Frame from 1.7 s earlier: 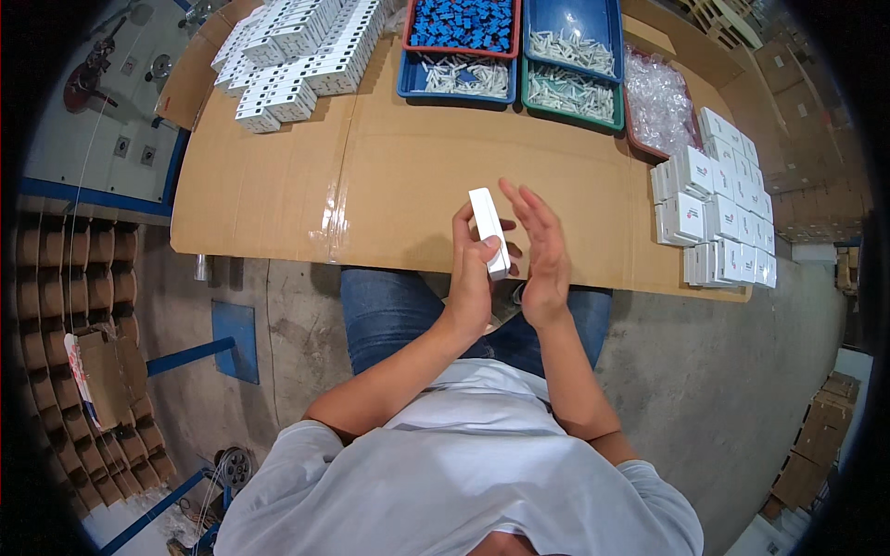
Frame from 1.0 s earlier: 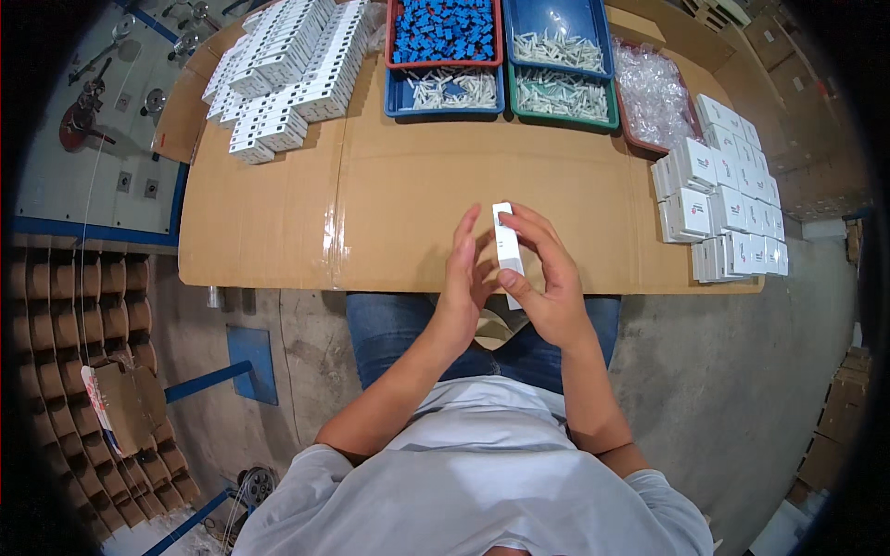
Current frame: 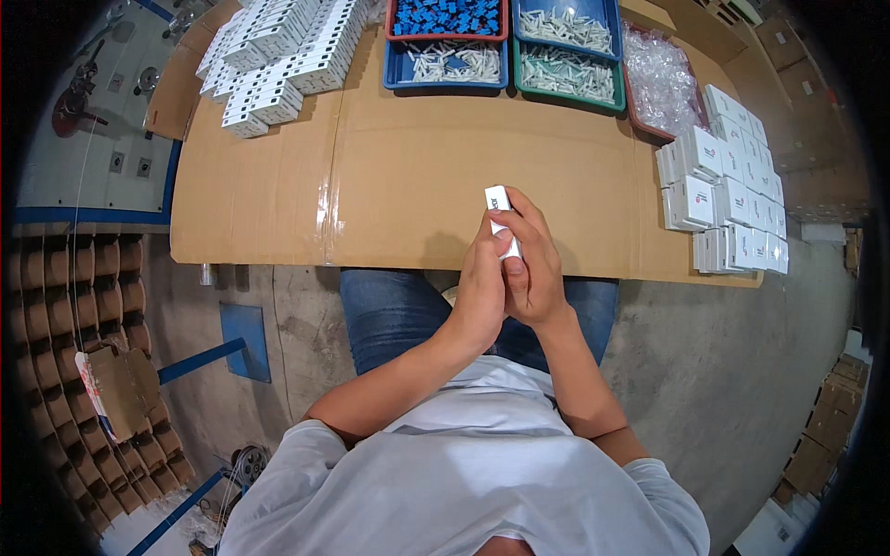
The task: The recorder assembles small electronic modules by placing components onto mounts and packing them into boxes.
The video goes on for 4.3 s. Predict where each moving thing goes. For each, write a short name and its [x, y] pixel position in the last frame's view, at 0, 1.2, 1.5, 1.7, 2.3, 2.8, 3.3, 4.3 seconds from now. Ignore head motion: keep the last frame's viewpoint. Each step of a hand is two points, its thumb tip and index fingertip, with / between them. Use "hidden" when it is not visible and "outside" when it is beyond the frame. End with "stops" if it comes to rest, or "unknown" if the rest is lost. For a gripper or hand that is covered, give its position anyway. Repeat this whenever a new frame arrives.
small white cardboard box: [502, 222] [489, 229] [484, 227] [497, 232] [501, 239] [491, 227] [495, 231] [465, 229]
left hand: [490, 226]/[519, 227] [477, 230]/[502, 228] [476, 224]/[504, 227] [485, 217]/[516, 218] [478, 207]/[518, 217] [484, 214]/[509, 214] [483, 223]/[505, 216] [453, 219]/[452, 176]
right hand: [507, 256]/[498, 212] [505, 253]/[484, 220] [504, 247]/[482, 215] [524, 230]/[488, 195] [487, 285]/[492, 205] [500, 269]/[491, 201] [512, 272]/[493, 205] [488, 252]/[483, 201]

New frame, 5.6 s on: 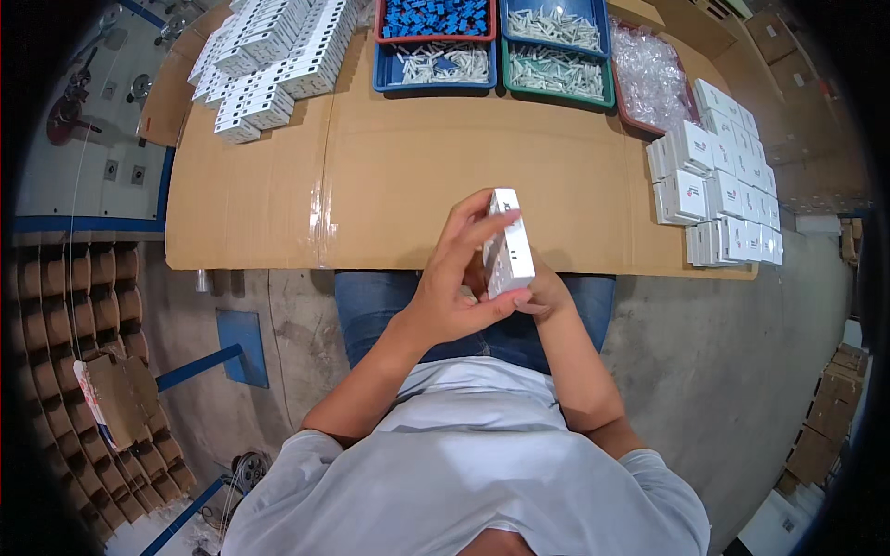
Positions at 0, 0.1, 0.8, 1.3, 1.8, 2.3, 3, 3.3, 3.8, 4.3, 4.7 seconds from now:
small white cardboard box: [508, 243] [495, 235] [457, 235] [451, 222] [451, 225] [441, 227] [465, 237] [493, 234] [492, 230] [489, 230] [494, 237]
left hand: [525, 306]/[512, 219] [513, 284]/[482, 194] [458, 217]/[462, 206] [466, 223]/[437, 193] [462, 227]/[435, 197] [443, 227]/[425, 193] [486, 260]/[444, 180] [502, 276]/[472, 178] [484, 217]/[512, 218] [481, 224]/[511, 231] [479, 226]/[508, 224]
right hand: [511, 292]/[474, 227] [509, 287]/[476, 214] [478, 272]/[474, 213] [479, 267]/[475, 213] [476, 266]/[472, 215] [469, 271]/[470, 218] [512, 233]/[504, 226] [493, 260]/[489, 193] [478, 268]/[480, 201] [492, 263]/[483, 215] [509, 261]/[488, 214]

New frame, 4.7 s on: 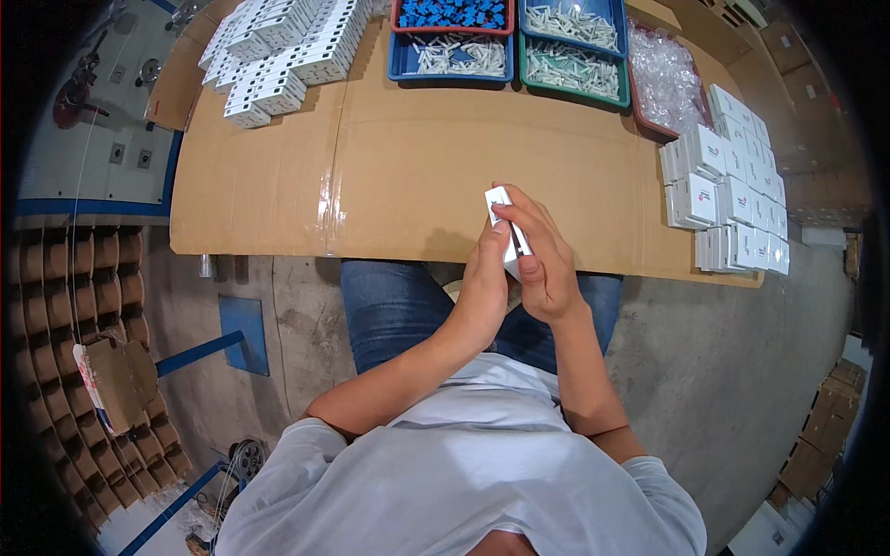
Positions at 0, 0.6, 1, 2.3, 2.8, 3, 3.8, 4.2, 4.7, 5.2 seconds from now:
small white cardboard box: [508, 229] [507, 225] [478, 216] [499, 226] [487, 218] [476, 220] [444, 222] stops
left hand: [493, 218]/[521, 217] [525, 255]/[492, 188] [453, 185]/[486, 179] [476, 202]/[511, 203] [446, 200]/[493, 204] [455, 200]/[480, 199] [435, 203]/[450, 193] [426, 206]/[444, 197] [426, 205]/[444, 201] [426, 202]/[450, 204]
right hand: [525, 255]/[503, 206] [544, 270]/[512, 178] [479, 280]/[495, 189] [522, 262]/[502, 192] [490, 256]/[497, 201] [489, 263]/[491, 210] [473, 253]/[462, 212] [473, 255]/[460, 218] [475, 258]/[461, 221] [468, 256]/[461, 219]

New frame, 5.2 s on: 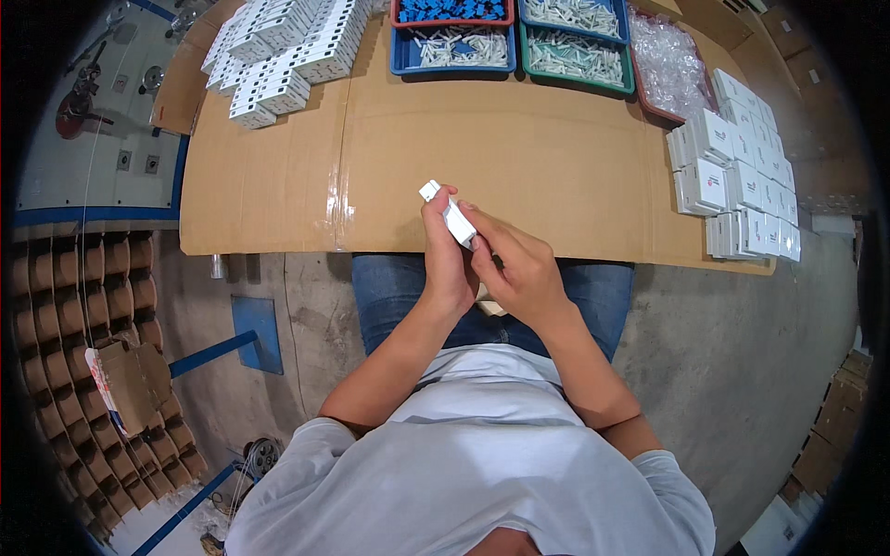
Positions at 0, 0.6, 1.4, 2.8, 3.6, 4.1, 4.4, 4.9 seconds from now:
small white cardboard box: [449, 214] [455, 213] [451, 185] [447, 128] [476, 112] [486, 122] [480, 129] [473, 134]
left hand: [434, 192]/[458, 194] [425, 183]/[457, 184] [396, 153]/[478, 158] [428, 102]/[482, 119] [456, 90]/[507, 116] [458, 85]/[511, 114] [452, 93]/[499, 114] [463, 120]/[487, 127]
right hand: [477, 245]/[469, 207] [486, 245]/[476, 205] [481, 246]/[472, 186] [449, 161]/[438, 96] [475, 160]/[470, 78] [481, 160]/[474, 79] [487, 159]/[483, 78] [465, 186]/[462, 95]

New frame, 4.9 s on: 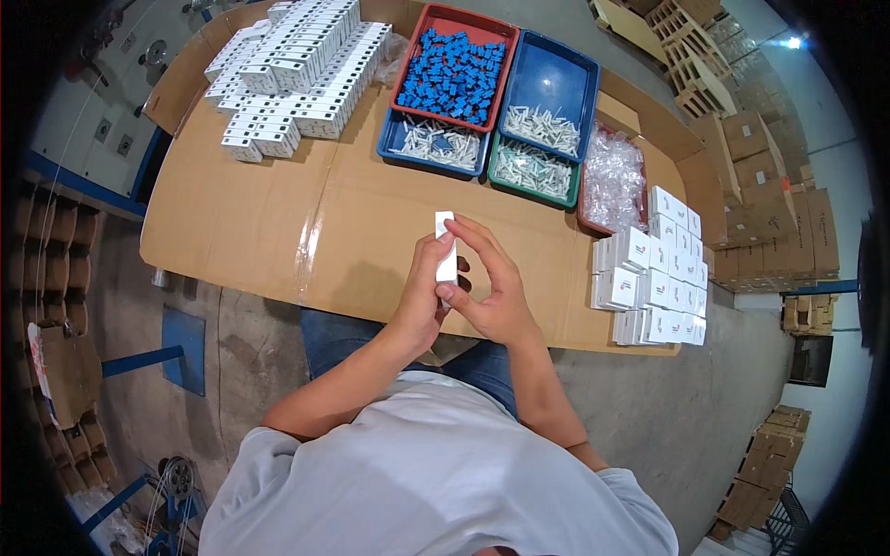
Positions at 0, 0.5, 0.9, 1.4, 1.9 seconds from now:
left hand: [441, 238]/[454, 238] [446, 241]/[452, 234] [451, 236]/[465, 241] [452, 236]/[469, 250] [457, 232]/[471, 243]
right hand: [435, 293]/[449, 225] [438, 298]/[458, 220] [447, 292]/[463, 223] [452, 290]/[467, 225] [452, 292]/[477, 217]

